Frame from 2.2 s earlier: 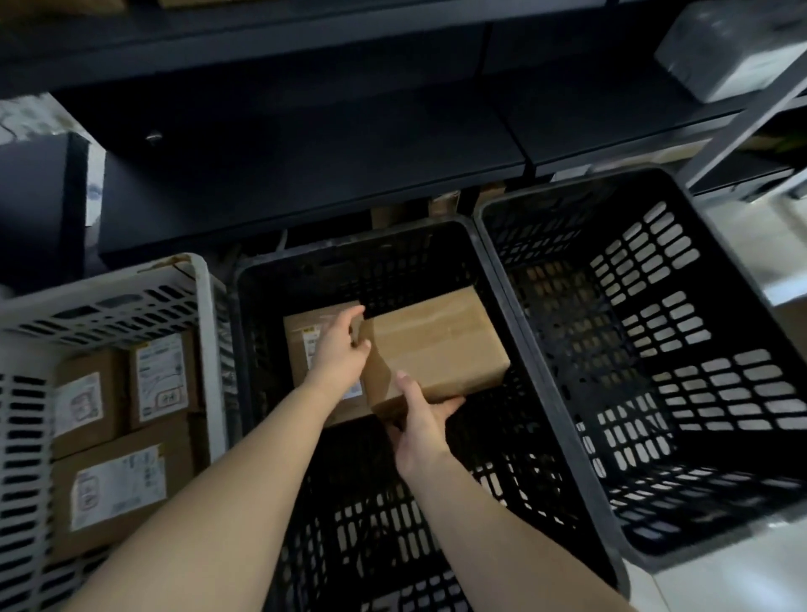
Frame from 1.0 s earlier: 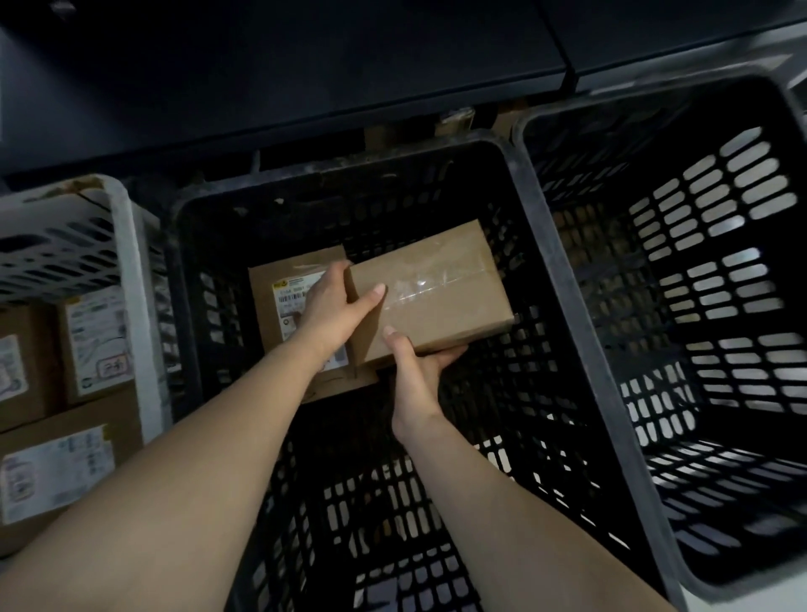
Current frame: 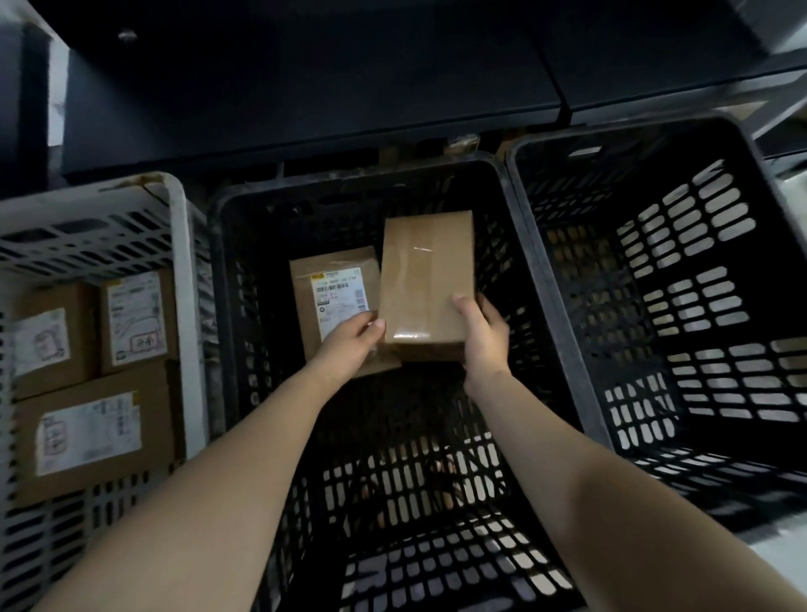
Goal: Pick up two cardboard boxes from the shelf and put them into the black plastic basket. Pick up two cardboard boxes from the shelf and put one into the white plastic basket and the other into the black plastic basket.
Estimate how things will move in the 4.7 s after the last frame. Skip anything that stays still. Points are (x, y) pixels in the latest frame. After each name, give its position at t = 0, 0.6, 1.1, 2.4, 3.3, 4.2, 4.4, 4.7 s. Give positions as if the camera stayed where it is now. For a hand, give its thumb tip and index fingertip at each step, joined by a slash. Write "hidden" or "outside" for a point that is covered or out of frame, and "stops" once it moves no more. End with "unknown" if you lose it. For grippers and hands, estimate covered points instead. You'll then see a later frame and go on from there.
plain taped cardboard box: (427, 283) (418, 287) (416, 307) stops
left hand: (382, 316)/(383, 310) (388, 376)/(401, 308) (349, 348)/(357, 307) unknown
right hand: (448, 292)/(463, 290) (441, 325)/(464, 285) (423, 332)/(417, 303) unknown

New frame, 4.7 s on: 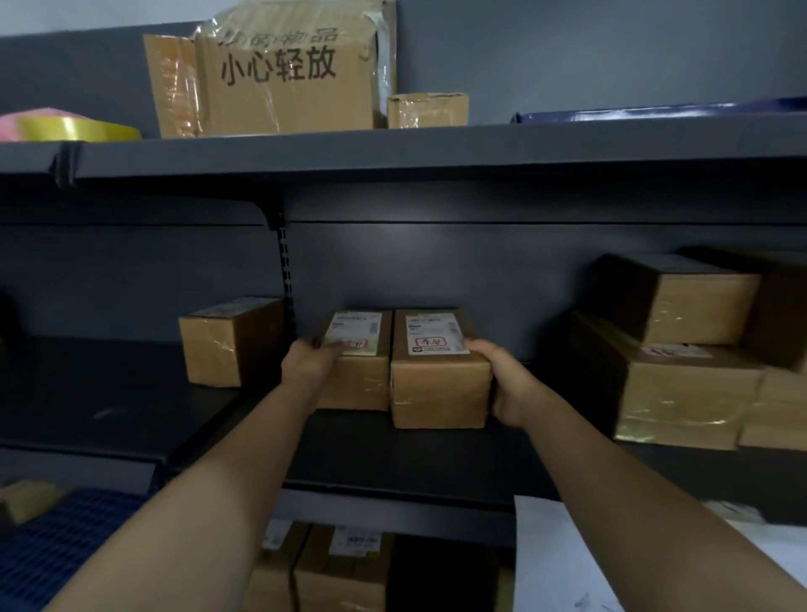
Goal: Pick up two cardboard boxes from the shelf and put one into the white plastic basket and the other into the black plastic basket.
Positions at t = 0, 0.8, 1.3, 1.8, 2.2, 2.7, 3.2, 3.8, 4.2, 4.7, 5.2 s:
cardboard box with white and green label: (353, 360) (436, 369) outside hidden hidden hidden hidden hidden hidden outside outside
cardboard box with white label: (438, 367) (580, 415) hidden hidden hidden hidden hidden hidden hidden hidden hidden
left hand: (346, 340)/(320, 336) (405, 365)/(403, 339) outside unknown
right hand: (455, 339)/(447, 356) (626, 442)/(640, 396) unknown

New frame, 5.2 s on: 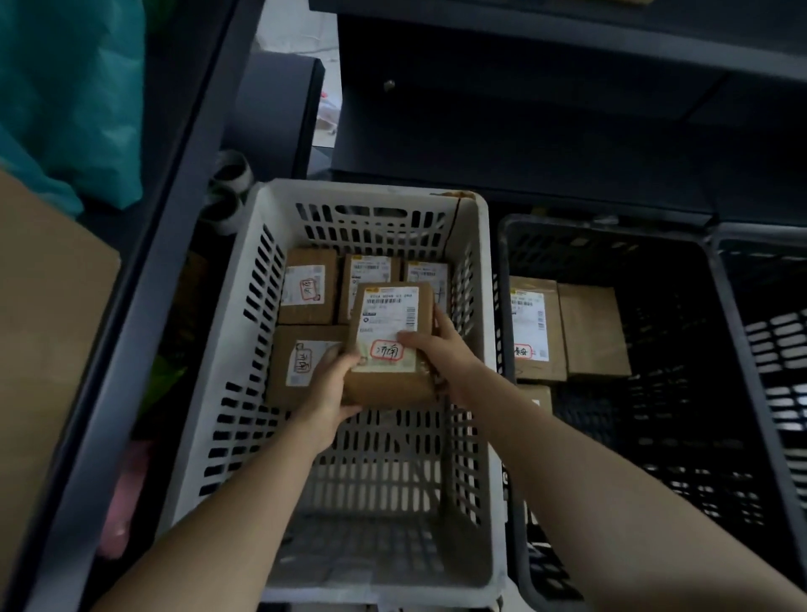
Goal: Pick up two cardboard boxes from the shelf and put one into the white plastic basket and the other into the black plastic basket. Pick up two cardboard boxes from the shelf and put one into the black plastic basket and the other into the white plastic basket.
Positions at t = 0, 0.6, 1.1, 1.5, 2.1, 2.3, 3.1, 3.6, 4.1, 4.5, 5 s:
cardboard box with white and green label: (392, 343) (407, 342) (410, 344) (413, 347) (426, 331) (428, 352) (422, 360) hidden hidden hidden hidden
left hand: (360, 352)/(362, 345) (387, 368)/(389, 340) (399, 365)/(394, 348) (401, 360)/(398, 349) (393, 367)/(396, 359) (380, 385)/(381, 360) (364, 383)/(369, 344) outside unknown
right hand: (396, 342)/(415, 313) (399, 353)/(443, 312) (412, 356)/(449, 322) (415, 355)/(445, 326) (393, 367)/(400, 317) (397, 382)/(412, 330) (390, 381)/(395, 348) outside unknown

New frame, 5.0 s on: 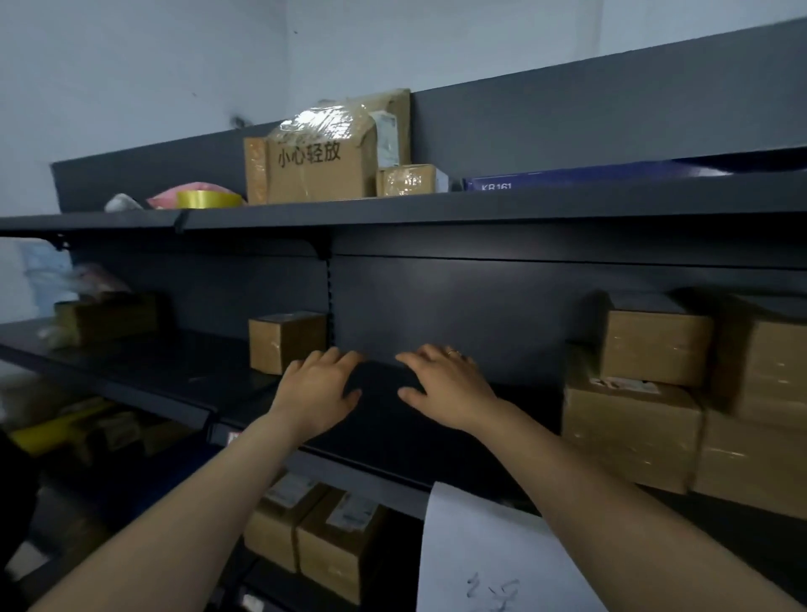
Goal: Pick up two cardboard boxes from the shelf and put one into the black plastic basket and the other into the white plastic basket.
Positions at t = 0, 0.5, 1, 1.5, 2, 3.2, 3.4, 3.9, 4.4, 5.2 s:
small labeled cardboard box: (286, 341) (286, 341) (288, 337) (402, 341) (509, 358) (477, 347) (617, 412) hidden hidden hidden
cardboard box with white label: (652, 339) (652, 339) (652, 339) (652, 339) (635, 336) (666, 355) outside hidden hidden hidden
left hand: (364, 382)/(366, 343) (293, 346)/(287, 314) (295, 336)/(281, 311) (408, 348)/(395, 308) (518, 360)/(495, 317) (492, 407)/(456, 329) (630, 501)/(564, 374) unknown
right hand: (396, 383)/(395, 345) (320, 349)/(323, 323) (322, 346)/(332, 325) (426, 335)/(434, 317) (600, 309)/(659, 283) (584, 425)/(708, 377) outside unknown

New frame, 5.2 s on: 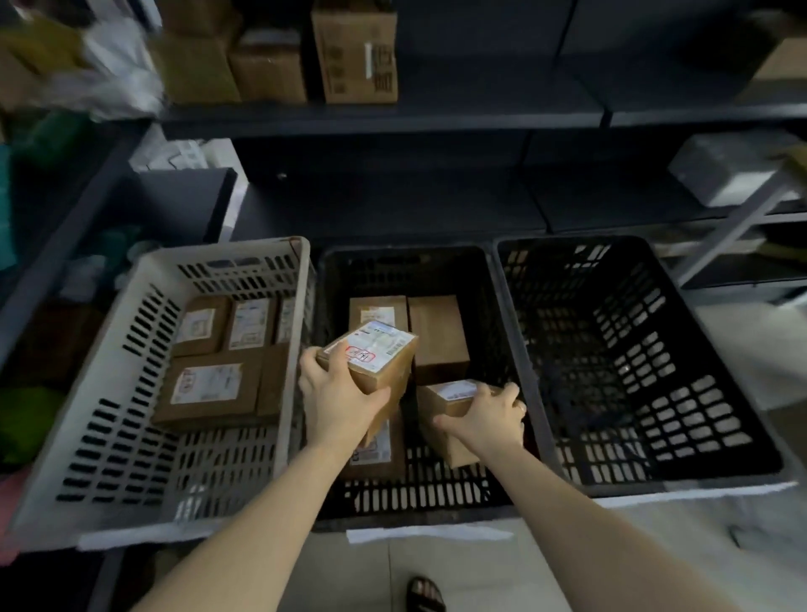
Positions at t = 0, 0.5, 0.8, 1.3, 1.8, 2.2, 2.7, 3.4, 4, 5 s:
small labeled cardboard box: (372, 368) (378, 364) (380, 368) (307, 291) (183, 337) (197, 295) (233, 300) (243, 290) (194, 304) (123, 319)
cardboard box with white label: (456, 418) (431, 418) (430, 412) (440, 401) stops
left hand: (385, 383)/(340, 339) (388, 391)/(352, 349) (392, 400)/(354, 356) (319, 333)/(266, 292) (197, 355)/(145, 337) (217, 317)/(168, 301) (247, 333)/(200, 303) (222, 315)/(218, 302) (178, 324)/(158, 309) (62, 345)/(66, 335)
right hand: (435, 412)/(480, 385) (418, 428)/(442, 417) (427, 431)/(455, 398) (361, 316)/(366, 297) (249, 310)/(250, 299) (248, 326)/(259, 312) (237, 300)/(250, 298) (221, 296)/(271, 283) (207, 314)/(214, 313) (146, 325)/(153, 305)

